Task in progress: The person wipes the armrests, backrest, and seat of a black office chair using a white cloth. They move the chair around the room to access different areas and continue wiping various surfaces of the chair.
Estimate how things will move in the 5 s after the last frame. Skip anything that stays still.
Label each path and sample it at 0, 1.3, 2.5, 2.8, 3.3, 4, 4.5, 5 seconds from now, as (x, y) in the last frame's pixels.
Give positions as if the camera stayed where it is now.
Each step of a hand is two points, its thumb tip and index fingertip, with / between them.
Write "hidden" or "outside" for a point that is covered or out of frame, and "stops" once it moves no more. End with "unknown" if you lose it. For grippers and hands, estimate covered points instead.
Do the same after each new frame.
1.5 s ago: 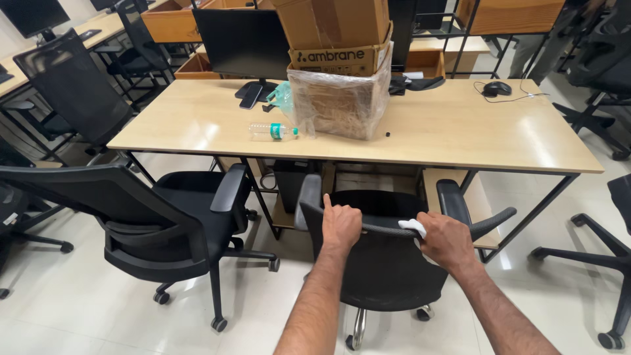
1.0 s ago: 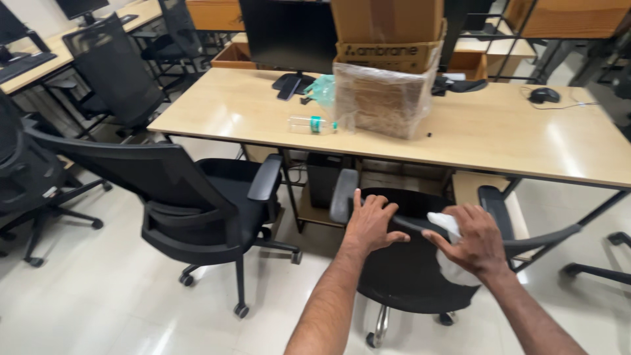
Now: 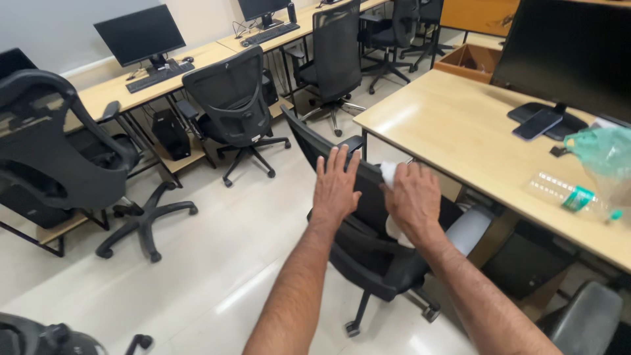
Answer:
white cloth: (392, 197) (350, 165) (353, 159) (326, 144) (343, 145) (363, 155) (344, 144) (349, 148)
left hand: (360, 196)/(356, 151) (341, 141)/(340, 143) (332, 154)/(328, 142) (325, 146)/(324, 137) (331, 145)/(328, 135) (338, 145)/(333, 133) (337, 138)/(336, 132) (327, 146)/(321, 130)
right hand: (381, 187)/(400, 175) (338, 158)/(356, 149) (340, 156)/(359, 145) (321, 144)/(331, 134) (332, 142)/(349, 135) (353, 151)/(369, 141) (339, 142)/(351, 133) (341, 150)/(355, 138)

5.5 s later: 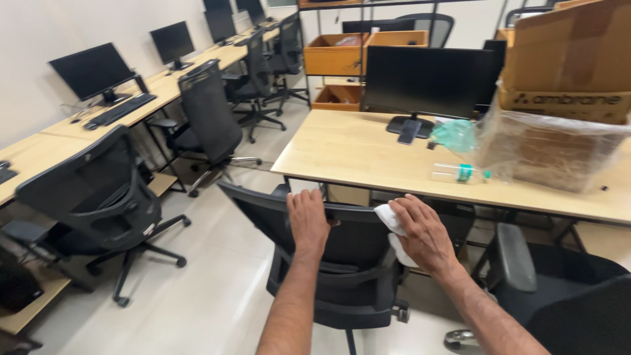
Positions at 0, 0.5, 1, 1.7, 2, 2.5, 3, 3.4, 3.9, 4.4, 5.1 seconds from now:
white cloth: (393, 227) (571, 246) outside outside outside outside outside outside outside outside outside
left hand: (334, 220)/(316, 198) (470, 244)/(444, 211) outside/(607, 316) outside/(612, 321) (630, 327)/(604, 309) (611, 310)/(610, 304) (596, 302)/(601, 303) (610, 311)/(600, 305) outside/(618, 305) outside outside
right hand: (397, 232)/(394, 203) (579, 253)/(581, 229) outside outside outside outside outside outside outside outside outside

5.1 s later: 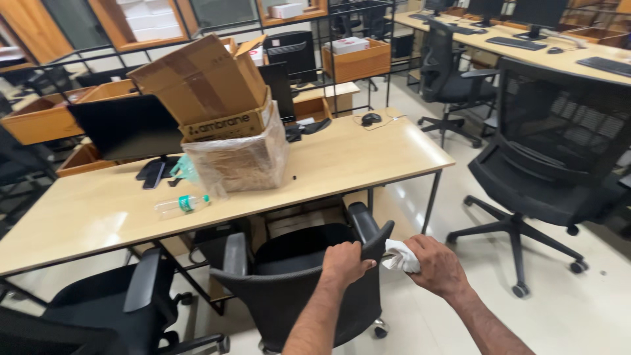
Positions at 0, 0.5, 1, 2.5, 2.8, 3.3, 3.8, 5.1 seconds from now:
white cloth: (399, 256) (371, 251) (381, 253) (373, 254) (366, 257) (386, 254) (414, 253) (628, 184)
left hand: (377, 266)/(356, 257) (341, 274)/(327, 271) (332, 273)/(322, 272) (333, 270)/(327, 264) (332, 271)/(331, 268) (334, 273)/(331, 273) (386, 268)/(350, 275) (605, 207)/(597, 183)
right hand: (408, 266)/(408, 244) (374, 262)/(372, 241) (379, 264)/(381, 248) (371, 269)/(373, 249) (362, 269)/(370, 256) (390, 262)/(388, 250) (426, 255)/(415, 237) outside

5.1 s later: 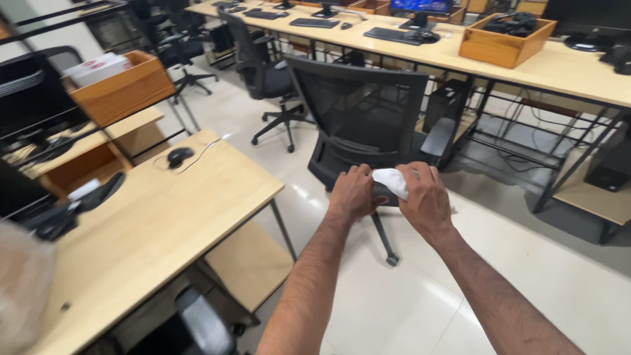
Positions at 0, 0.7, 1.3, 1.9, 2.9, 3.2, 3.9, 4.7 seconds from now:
white cloth: (390, 181) (401, 110) (412, 115) (482, 148) outside outside outside outside
black mesh-back office chair: (363, 133) (372, 142) (379, 148) (414, 185) (510, 283) (563, 303) outside outside
left hand: (385, 203)/(373, 180) (369, 128)/(366, 90) (370, 124)/(364, 108) (410, 159)/(389, 142) (507, 237)/(483, 213) (559, 253)/(531, 225) outside outside
right hand: (402, 191)/(397, 168) (403, 118)/(411, 95) (413, 129)/(424, 113) (478, 154)/(498, 146) outside outside outside outside

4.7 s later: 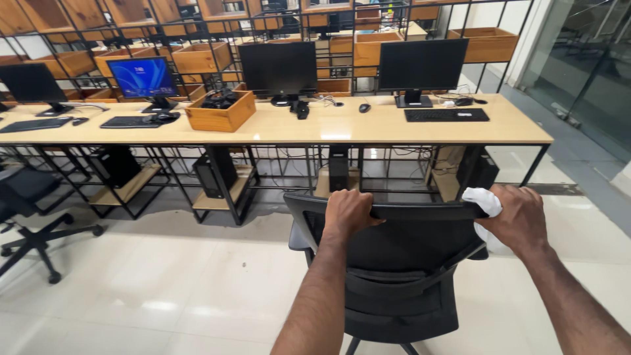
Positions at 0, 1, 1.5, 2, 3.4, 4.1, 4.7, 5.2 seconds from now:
white cloth: (483, 207) (512, 163) (541, 145) (533, 141) (479, 133) (444, 134) (480, 138) (409, 147)
black mesh-back office chair: (392, 268) (441, 224) (464, 203) (463, 195) (418, 189) (418, 186) (418, 192) (422, 190)
left hand: (384, 223)/(363, 210) (421, 184)/(401, 174) (457, 168)/(437, 159) (451, 164)/(430, 157) (399, 155)/(385, 144) (394, 156)/(386, 146) (396, 158)/(389, 148) (398, 159)/(390, 145)
right hand: (476, 218)/(490, 201) (516, 172)/(520, 159) (545, 153)/(549, 140) (535, 148)/(541, 137) (482, 141)/(487, 125) (435, 150)/(450, 125) (472, 146)/(486, 132) (418, 148)/(421, 134)

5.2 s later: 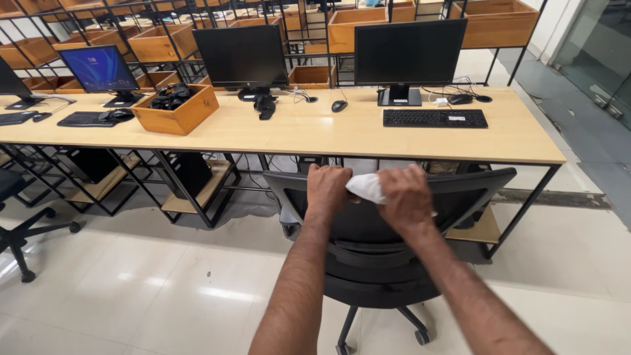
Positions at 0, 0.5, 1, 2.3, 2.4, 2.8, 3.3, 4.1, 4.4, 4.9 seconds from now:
white cloth: (367, 187) (418, 182) (414, 188) (315, 182) (311, 182) (447, 181) (317, 181) (286, 186) (243, 220) (56, 354)
black mesh-back office chair: (380, 242) (383, 246) (385, 245) (373, 234) (372, 235) (374, 234) (379, 235) (358, 235) (358, 235) hidden
left hand: (357, 197)/(348, 181) (367, 192)/(354, 178) (360, 191)/(359, 177) (315, 187)/(311, 169) (313, 185)/(311, 170) (336, 184)/(326, 170) (323, 190)/(320, 168) (244, 219)/(232, 195) (232, 235)/(218, 211) outside
right hand: (379, 189)/(382, 173) (407, 196)/(431, 170) (422, 194)/(428, 173) (334, 185)/(331, 166) (331, 185)/(326, 172) (432, 184)/(450, 165) (332, 185)/(329, 165) (296, 190)/(288, 170) (254, 220)/(246, 203) (76, 338)/(53, 329)

